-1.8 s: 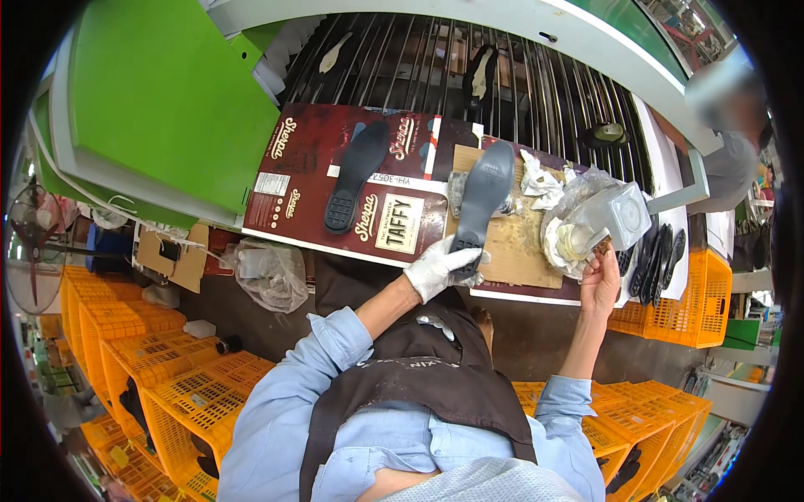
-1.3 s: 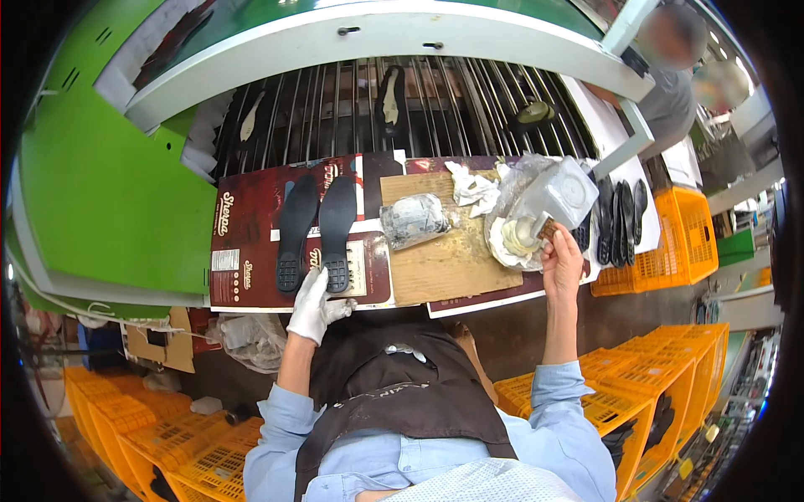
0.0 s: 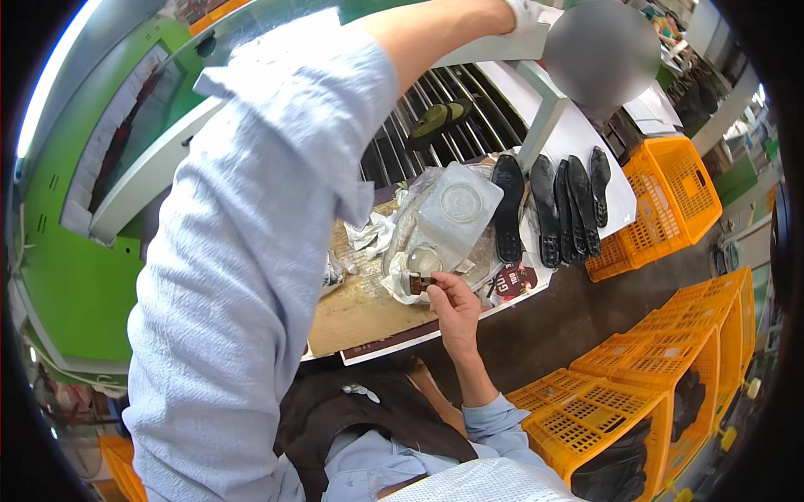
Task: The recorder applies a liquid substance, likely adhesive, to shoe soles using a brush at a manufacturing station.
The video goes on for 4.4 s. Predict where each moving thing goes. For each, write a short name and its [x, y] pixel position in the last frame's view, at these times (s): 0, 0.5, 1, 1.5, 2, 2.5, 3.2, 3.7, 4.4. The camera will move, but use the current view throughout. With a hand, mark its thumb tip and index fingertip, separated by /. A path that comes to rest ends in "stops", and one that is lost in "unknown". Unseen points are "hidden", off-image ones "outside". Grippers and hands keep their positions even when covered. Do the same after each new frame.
black shoe sole: hidden hidden hidden [273, 208] [505, 48] [541, 20] [560, 28] hidden hidden
small adhesive brush: [421, 284] [436, 272] [431, 270] [441, 262] [431, 267] [425, 269] [433, 267] [439, 267] [444, 278]
left hand: [539, 7]/[512, 4] [525, 4]/outside [509, 6]/[491, 16] [250, 221]/[270, 203] [497, 91]/[490, 59] [538, 24]/[544, 23] [574, 52]/[574, 60] outside/[511, 7] [521, 265]/[528, 267]
right hand: [432, 288]/[433, 274] [447, 277]/[449, 265] [445, 275]/[447, 261] [453, 266]/[456, 252] [437, 274]/[442, 261] [430, 281]/[437, 266] [437, 276]/[445, 263] stops

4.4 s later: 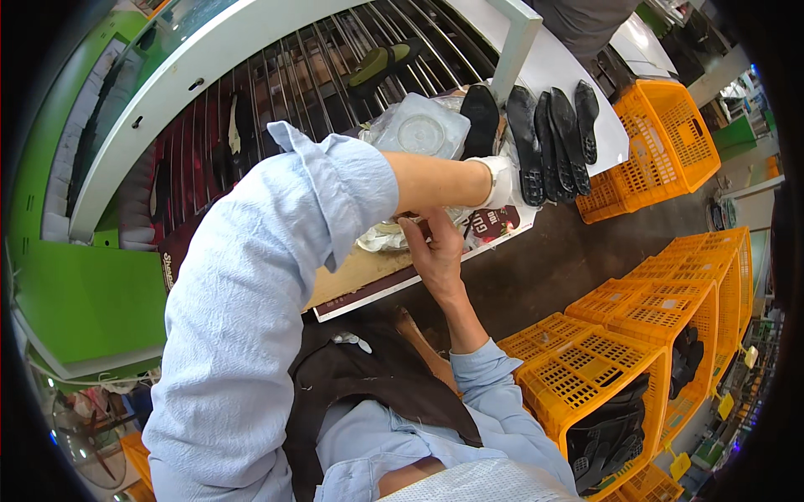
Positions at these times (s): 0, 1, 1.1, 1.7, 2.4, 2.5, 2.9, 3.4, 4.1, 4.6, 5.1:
black shoe sole: [222, 252] [222, 252] [222, 252] [222, 252] [222, 252] [222, 252] [222, 252] [229, 256] [269, 257] [261, 265] [261, 265]
small adhesive brush: [410, 220] [405, 210] [405, 209] [395, 205] [400, 199] [400, 199] [410, 200] [411, 195] [324, 197] [268, 250] [290, 234]
left hand: [498, 201]/[506, 204] [526, 152]/[527, 144] [523, 139]/[522, 129] [107, 75]/[129, 70] [153, 59]/[139, 68] [136, 67]/[116, 70] [248, 273]/[222, 258] [238, 285]/[229, 275] [293, 300]/[301, 282] [286, 312]/[298, 285] [286, 312]/[297, 287]
right hand: [404, 222]/[409, 208] [407, 220]/[411, 207] [408, 219]/[412, 205] [404, 211]/[405, 195] [412, 206]/[416, 192] [409, 205]/[413, 190] [420, 205]/[423, 189] [421, 199]/[426, 186] [330, 194]/[333, 176] [279, 250]/[270, 241] [292, 214]/[292, 203]

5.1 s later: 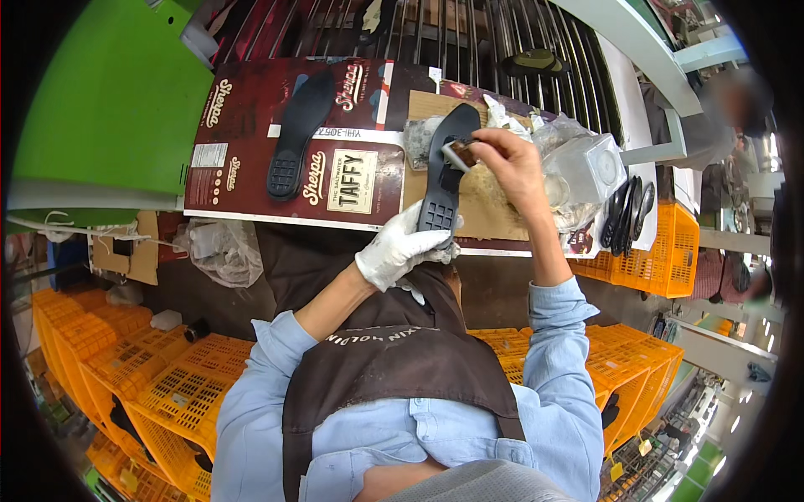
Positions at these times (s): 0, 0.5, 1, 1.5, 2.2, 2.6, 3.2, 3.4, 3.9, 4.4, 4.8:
black shoe sole: [446, 169] [440, 165] [446, 161] [427, 162] [416, 174] [419, 170] [431, 177] [431, 173] [441, 170] stops
small adhesive brush: [460, 154] [504, 111] [463, 114] [449, 119] [422, 157] [427, 135] [407, 162] [402, 147] [424, 122] [430, 147] [449, 158]
left hand: [442, 233]/[450, 210] [432, 230]/[443, 211] [403, 230]/[415, 201] [411, 224]/[421, 195] [409, 217]/[420, 187] [411, 212]/[423, 185] [400, 218]/[412, 190] [397, 217]/[409, 189] [400, 220]/[410, 193] [399, 218]/[409, 194] [392, 216]/[403, 195]
right hand: [483, 141]/[483, 131] [509, 107]/[511, 101] [474, 100]/[476, 95] [462, 107]/[460, 99] [432, 133]/[429, 124] [431, 131]/[428, 122] [411, 153]/[403, 142] [407, 142]/[403, 133] [440, 112]/[432, 104] [451, 150]/[446, 133] [471, 168]/[469, 147]

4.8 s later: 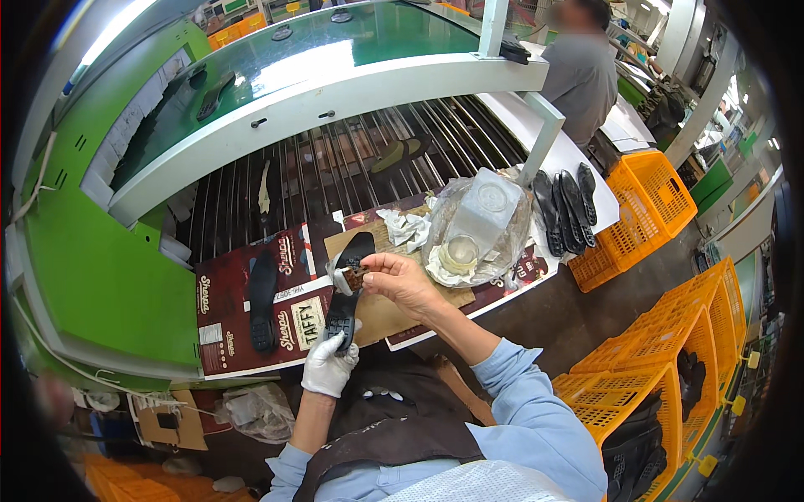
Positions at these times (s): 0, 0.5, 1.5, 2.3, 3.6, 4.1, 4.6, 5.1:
small adhesive brush: [349, 279] [355, 279] [353, 286] [324, 279] [361, 264] [391, 273] [358, 254] [359, 262]
left hand: [338, 336]/[344, 319] [341, 339]/[344, 318] [345, 338]/[351, 317] [343, 334]/[355, 316] [363, 334]/[367, 315] [365, 335]/[365, 311] stops
right hand: [367, 277]/[362, 263] [372, 277]/[365, 265] [369, 282]/[363, 271] [338, 277]/[335, 266] [375, 258]/[369, 248] [403, 271]/[399, 259] [374, 257]/[362, 249] [375, 267]/[365, 257]

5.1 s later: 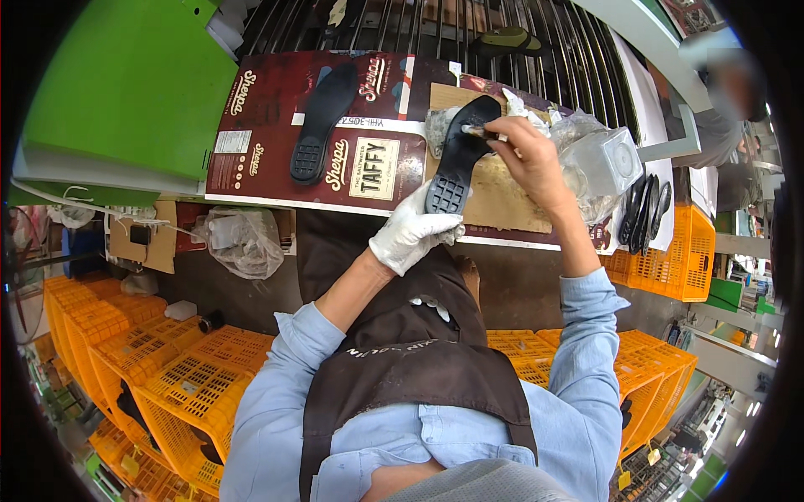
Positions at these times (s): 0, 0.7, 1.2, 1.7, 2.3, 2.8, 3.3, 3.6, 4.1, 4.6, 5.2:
black shoe sole: [461, 154] [459, 154] [466, 156] [469, 157] [472, 153] [471, 148] [475, 154] [469, 155] [456, 152] [447, 154] [438, 160]
small adhesive brush: [481, 132] [470, 208] [474, 243] [480, 211] [450, 235] [467, 208] [518, 120] [520, 112] [513, 96] [470, 112] [447, 121]
left hand: [455, 219]/[459, 185] [409, 171]/[464, 174] [412, 169]/[476, 176] [423, 168]/[478, 179] [432, 169]/[475, 170] [415, 165]/[483, 168] [448, 187]/[483, 184] [436, 186]/[471, 186] [410, 181]/[435, 169] [394, 187]/[422, 164] [392, 184]/[414, 166]
right hand: [495, 147]/[493, 131] [492, 209]/[483, 194] [494, 249]/[485, 232] [492, 229]/[488, 212] [474, 234]/[466, 221] [486, 226]/[482, 208] [519, 123]/[521, 115] [525, 108]/[528, 99] [514, 97]/[515, 90] [480, 96]/[477, 88] [455, 110]/[451, 99]

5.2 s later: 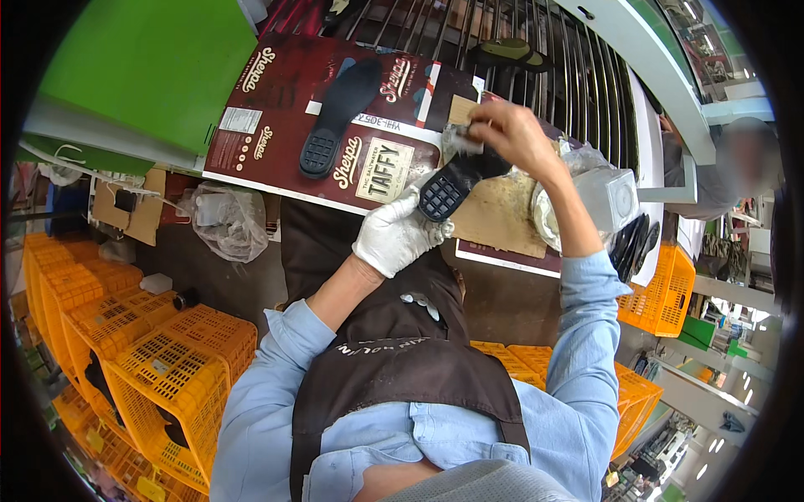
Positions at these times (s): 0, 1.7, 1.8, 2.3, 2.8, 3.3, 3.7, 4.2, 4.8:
black shoe sole: [461, 178] [432, 174] [456, 142] outside outside outside outside hidden hidden
small adhesive brush: [471, 138] [529, 197] [528, 201] [544, 208] [533, 220] [526, 215] [549, 220] [579, 212] [574, 213]
left hand: [410, 193]/[433, 178] [370, 222]/[398, 185] [364, 226]/[394, 160] [582, 17]/[581, 25] outside outside [539, 46]/[538, 33] [335, 166]/[308, 134] [333, 145]/[312, 126]
right hand: [481, 129]/[478, 117] [542, 202]/[547, 189] [542, 209]/[546, 197] [552, 213]/[556, 202] [546, 228]/[550, 217] [540, 226]/[542, 214] [558, 229]/[562, 219] [581, 214]/[589, 209] [575, 217]/[582, 213]

